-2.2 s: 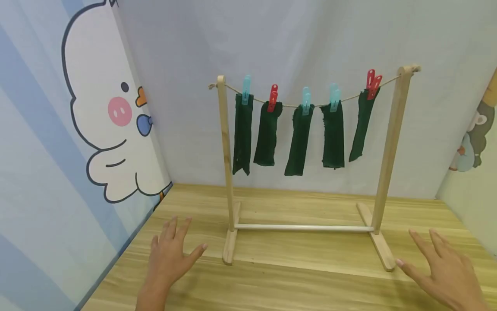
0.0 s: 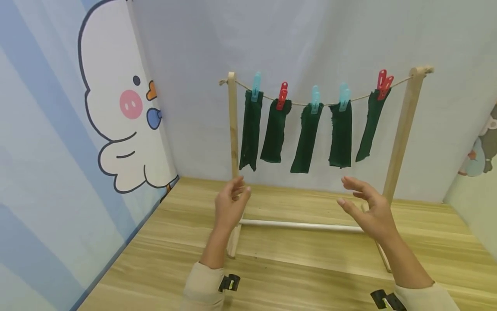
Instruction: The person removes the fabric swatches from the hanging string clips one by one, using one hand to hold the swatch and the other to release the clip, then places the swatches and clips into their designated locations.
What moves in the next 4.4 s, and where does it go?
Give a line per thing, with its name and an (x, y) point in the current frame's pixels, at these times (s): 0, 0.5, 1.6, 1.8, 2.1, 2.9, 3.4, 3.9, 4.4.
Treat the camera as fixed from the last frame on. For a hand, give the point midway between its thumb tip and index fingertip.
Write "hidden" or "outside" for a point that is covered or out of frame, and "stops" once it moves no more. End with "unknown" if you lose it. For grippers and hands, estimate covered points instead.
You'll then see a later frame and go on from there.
left hand: (244, 181) (249, 173) (248, 167) (248, 166) (249, 161) (245, 169) (251, 167) (249, 176) (249, 175)
right hand: (335, 189) (326, 173) (318, 151) (314, 147) (309, 138) (294, 117) (278, 94) (260, 82) (254, 78)

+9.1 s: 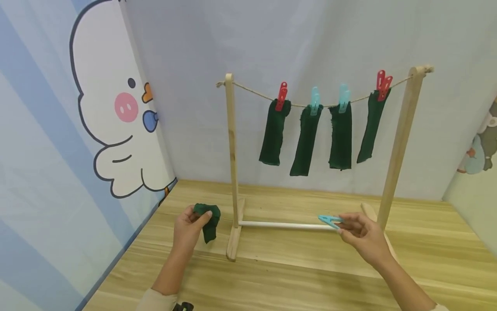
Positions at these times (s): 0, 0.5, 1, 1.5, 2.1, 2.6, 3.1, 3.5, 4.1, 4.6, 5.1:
dark green fabric swatch: (212, 219) (208, 208) (205, 208) (199, 235) (196, 249) (195, 253) (193, 255) stops
light blue clothespin: (329, 221) (342, 236) (348, 247) (351, 243) (345, 240) stops
left hand: (209, 208) (203, 200) (197, 206) (189, 232) (181, 256) (178, 266) (169, 264) (166, 261) (175, 244) (186, 231) (198, 220)
right hand: (330, 219) (341, 234) (346, 242) (348, 240) (343, 235) (346, 239) (343, 237) (343, 237) (345, 224) (345, 214) (342, 203)

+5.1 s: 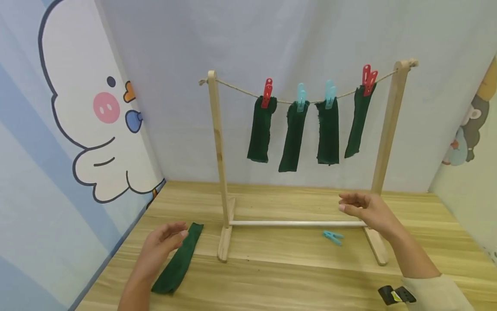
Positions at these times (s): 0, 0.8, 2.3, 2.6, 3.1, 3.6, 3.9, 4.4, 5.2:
dark green fabric swatch: (261, 130) (261, 130) (261, 130) (261, 130) (261, 130) (262, 136) stops
left hand: (186, 222) (211, 207) (243, 170) (245, 162) (248, 155) (250, 156) (250, 160) (252, 162) (251, 165)
right hand: (332, 199) (328, 178) (311, 139) (301, 129) (296, 113) (301, 91) (292, 83) (275, 86) (261, 92)

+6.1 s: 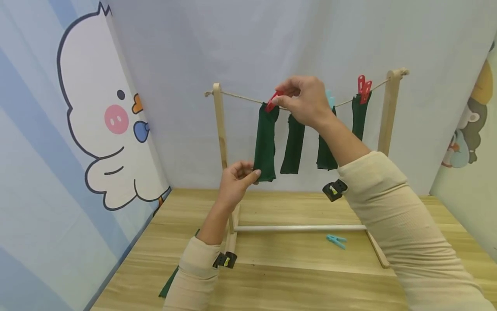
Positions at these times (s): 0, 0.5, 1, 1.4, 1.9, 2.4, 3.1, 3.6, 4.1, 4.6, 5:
dark green fabric swatch: (266, 143) (261, 167) (254, 187) (250, 196) (248, 206) (247, 214) (250, 220) (251, 233) (248, 246) (246, 252) (243, 258)
red clothespin: (273, 101) (277, 94) (284, 103) (295, 117) (306, 138) (312, 160) (315, 186) (319, 204) (323, 219) (331, 228) (332, 236)
left hand: (255, 170) (251, 175) (246, 182) (243, 188) (240, 197) (239, 204) (242, 211) (242, 225) (238, 239) (237, 251) (235, 260)
right hand: (271, 99) (277, 91) (284, 103) (296, 119) (307, 139) (311, 161) (315, 185) (317, 201) (321, 219) (329, 225) (330, 232)

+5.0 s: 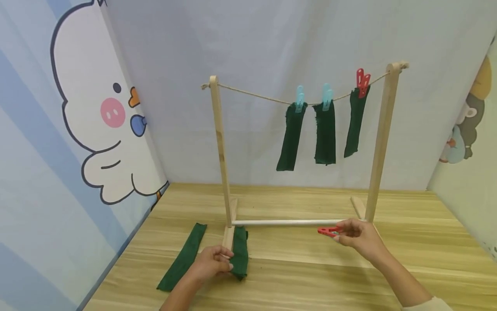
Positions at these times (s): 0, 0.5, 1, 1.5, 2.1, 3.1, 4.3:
red clothespin: (329, 232) (328, 241) (333, 246) (324, 245) (326, 245) stops
left hand: (232, 255) (224, 261) (225, 266) (226, 262) (232, 259) (245, 230) (264, 185)
right hand: (327, 228) (326, 237) (331, 242) (325, 242) (325, 243) (334, 224) (330, 164)

